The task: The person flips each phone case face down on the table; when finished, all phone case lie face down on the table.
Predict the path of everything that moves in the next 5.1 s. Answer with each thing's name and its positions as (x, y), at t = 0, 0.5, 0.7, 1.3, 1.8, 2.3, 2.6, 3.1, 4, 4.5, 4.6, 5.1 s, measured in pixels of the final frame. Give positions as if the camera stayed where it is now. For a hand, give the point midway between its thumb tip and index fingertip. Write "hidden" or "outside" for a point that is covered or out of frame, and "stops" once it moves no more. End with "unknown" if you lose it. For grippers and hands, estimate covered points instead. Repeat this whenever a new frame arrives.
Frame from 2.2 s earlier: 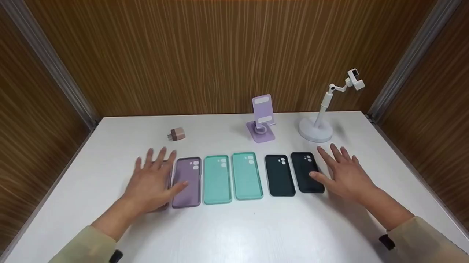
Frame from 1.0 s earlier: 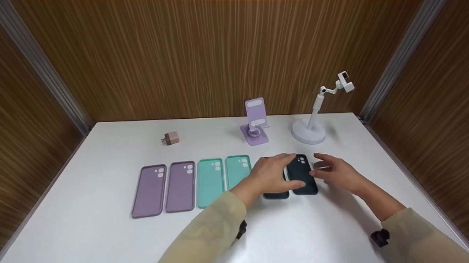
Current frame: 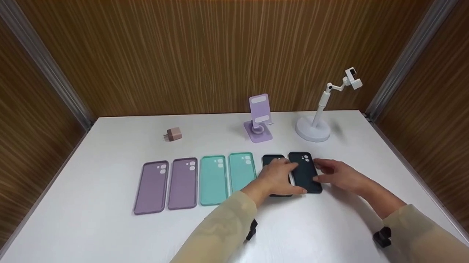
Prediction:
left hand: (305, 174) (304, 176) (304, 176) (305, 176) (321, 170) (321, 169) (317, 167) (315, 166) (313, 166) (309, 164) (308, 165) (306, 171)
right hand: (316, 167) (316, 168) (316, 167) (321, 163) (323, 162) (324, 161) (323, 160) (317, 158) (312, 160) (316, 159) (317, 158) (321, 160)

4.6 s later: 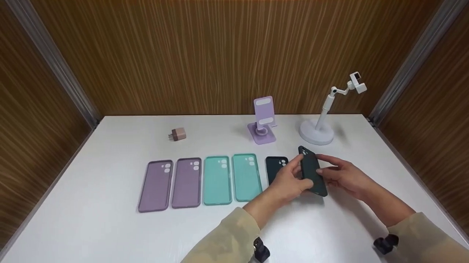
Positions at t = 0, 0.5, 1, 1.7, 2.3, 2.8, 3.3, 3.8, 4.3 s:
left hand: (311, 167) (309, 173) (309, 175) (310, 175) (308, 170) (282, 171) (280, 177) (280, 178) (279, 180)
right hand: (321, 161) (324, 162) (324, 164) (324, 164) (326, 165) (306, 165) (297, 169) stops

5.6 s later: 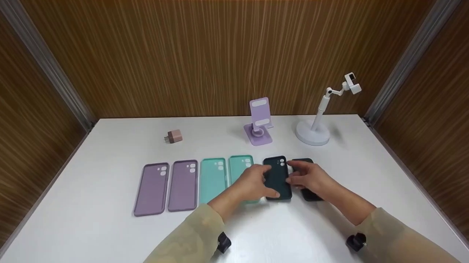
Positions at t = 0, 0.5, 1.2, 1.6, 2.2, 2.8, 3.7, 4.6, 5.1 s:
left hand: (279, 178) (287, 179) (287, 173) (288, 173) (287, 172) (284, 167) (277, 164) (273, 167) (272, 170)

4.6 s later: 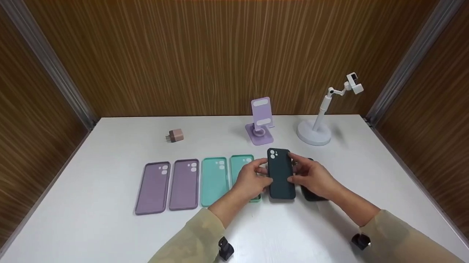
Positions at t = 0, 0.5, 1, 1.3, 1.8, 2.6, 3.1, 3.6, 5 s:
left hand: (274, 167) (273, 170) (272, 172) (272, 172) (272, 172) (267, 164) (242, 165) (241, 176) (242, 181)
right hand: (293, 164) (291, 166) (291, 169) (290, 171) (290, 171) (289, 167) (267, 168) (261, 175) (260, 180)

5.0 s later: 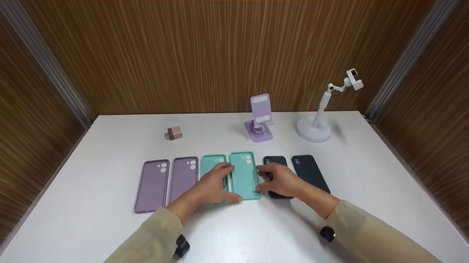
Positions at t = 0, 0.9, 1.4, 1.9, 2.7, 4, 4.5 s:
left hand: (242, 179) (241, 179) (242, 179) (241, 175) (258, 177) (255, 170) (253, 166)
right hand: (260, 177) (259, 171) (261, 166) (261, 166) (268, 166) (257, 162) (256, 160)

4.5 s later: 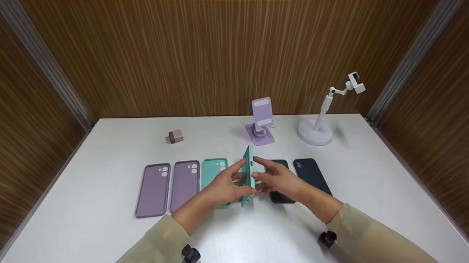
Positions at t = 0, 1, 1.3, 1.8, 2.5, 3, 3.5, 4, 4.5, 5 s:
left hand: (255, 171) (250, 162) (247, 163) (241, 159) (242, 167) (243, 171) stops

